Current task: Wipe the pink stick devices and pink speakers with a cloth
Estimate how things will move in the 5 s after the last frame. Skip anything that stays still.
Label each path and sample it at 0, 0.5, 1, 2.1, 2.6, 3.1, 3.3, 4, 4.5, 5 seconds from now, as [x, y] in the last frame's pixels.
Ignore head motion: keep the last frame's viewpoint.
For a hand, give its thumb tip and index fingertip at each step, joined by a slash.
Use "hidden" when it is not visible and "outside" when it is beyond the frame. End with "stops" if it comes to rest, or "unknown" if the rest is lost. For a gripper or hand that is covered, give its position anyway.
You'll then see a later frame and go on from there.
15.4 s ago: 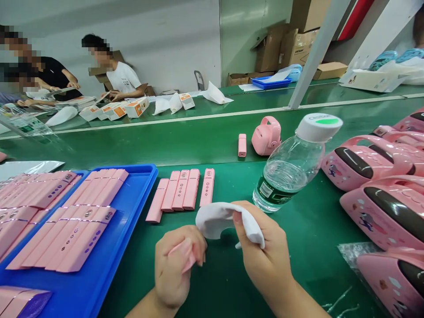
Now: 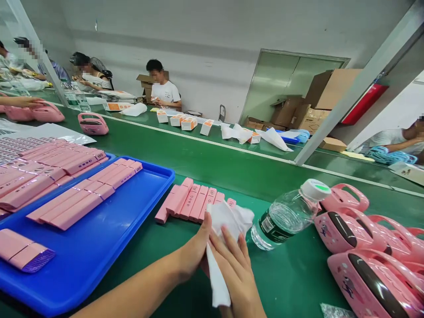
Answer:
white cloth: [224, 243] [268, 212] [310, 183] hidden hidden hidden [282, 172] [206, 223] [242, 212] [211, 225]
clear plastic bottle with green label: [286, 218] [286, 218] [275, 220] hidden hidden hidden [269, 208] [274, 207] stops
pink stick device: [207, 256] [188, 225] [164, 225] [163, 235] [143, 204] [178, 223] [185, 236] [186, 254] [194, 217] [189, 227]
left hand: [213, 210]/[241, 239] [210, 206]/[222, 222] [199, 201]/[226, 221] [189, 206]/[216, 216] [177, 185]/[194, 190] [192, 193]/[218, 200] [195, 199]/[228, 211] [196, 201]/[224, 214] [205, 202]/[215, 217] [205, 206]/[206, 221]

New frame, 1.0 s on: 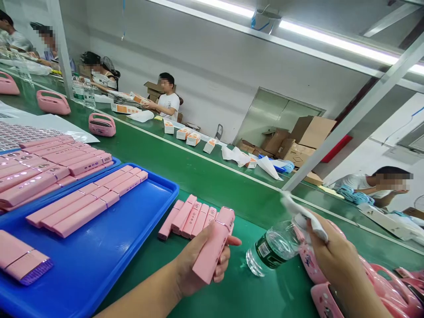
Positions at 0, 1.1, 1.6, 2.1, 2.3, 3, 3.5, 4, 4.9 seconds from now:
white cloth: [305, 217] hidden hidden hidden [284, 205] [223, 244] [249, 236] [223, 246] [213, 269]
clear plastic bottle with green label: [275, 246] hidden hidden hidden [269, 234] [278, 233] stops
pink stick device: [214, 245] [221, 253] [199, 225] [225, 244] [232, 256] [231, 271] [230, 240] [225, 247] [222, 234]
left hand: [216, 223]/[239, 244] [208, 226]/[231, 238] [195, 203]/[211, 211] [208, 213]/[231, 223] [212, 219]/[239, 234] [211, 221]/[236, 237] [218, 223]/[228, 239] [219, 228]/[218, 242] [210, 222]/[225, 231]

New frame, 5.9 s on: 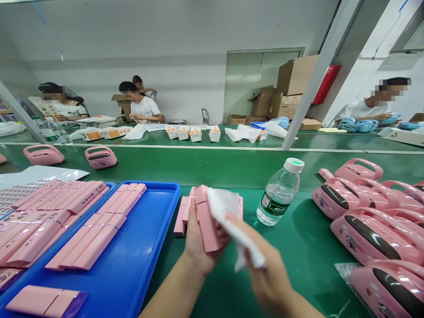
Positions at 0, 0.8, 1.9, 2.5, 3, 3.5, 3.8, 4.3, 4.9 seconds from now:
white cloth: [233, 225] [258, 226] [217, 243] [257, 248] [397, 210] [332, 187] [283, 173] [278, 157] [286, 190]
pink stick device: [215, 223] [216, 224] hidden [234, 223] [242, 177] [250, 170] [262, 172] stops
pink stick device: [100, 241] [100, 241] [100, 241] [100, 241] [100, 241] [100, 241] [100, 241] [88, 243] [146, 225]
pink speaker with handle: [338, 200] [338, 200] [338, 200] [338, 200] [350, 196] [331, 188] [282, 163] [276, 167] [276, 167]
right hand: [242, 249]/[226, 228] [267, 218]/[252, 233] [218, 279]/[202, 247] [264, 237]/[258, 245] [363, 180]/[366, 181] [315, 171]/[318, 171] [275, 160]/[277, 160] [277, 144]/[282, 155] [299, 159]/[278, 168]

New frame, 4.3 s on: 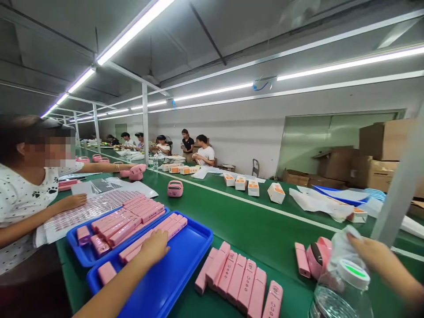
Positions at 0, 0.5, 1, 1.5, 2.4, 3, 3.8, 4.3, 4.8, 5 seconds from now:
white cloth: [346, 249] [325, 293] [282, 314] outside outside outside outside outside outside outside
pink stick device: [147, 247] [186, 253] outside [245, 314] outside outside outside outside [238, 304] [244, 308]
left hand: [171, 245]/[170, 238] [194, 227]/[193, 231] [242, 278]/[270, 310] [237, 277]/[258, 299] [246, 285]/outside [261, 312]/outside unknown
right hand: [344, 230]/[353, 249] [337, 260]/[320, 260] [288, 317]/[276, 293] outside outside outside/[281, 313] outside outside outside outside

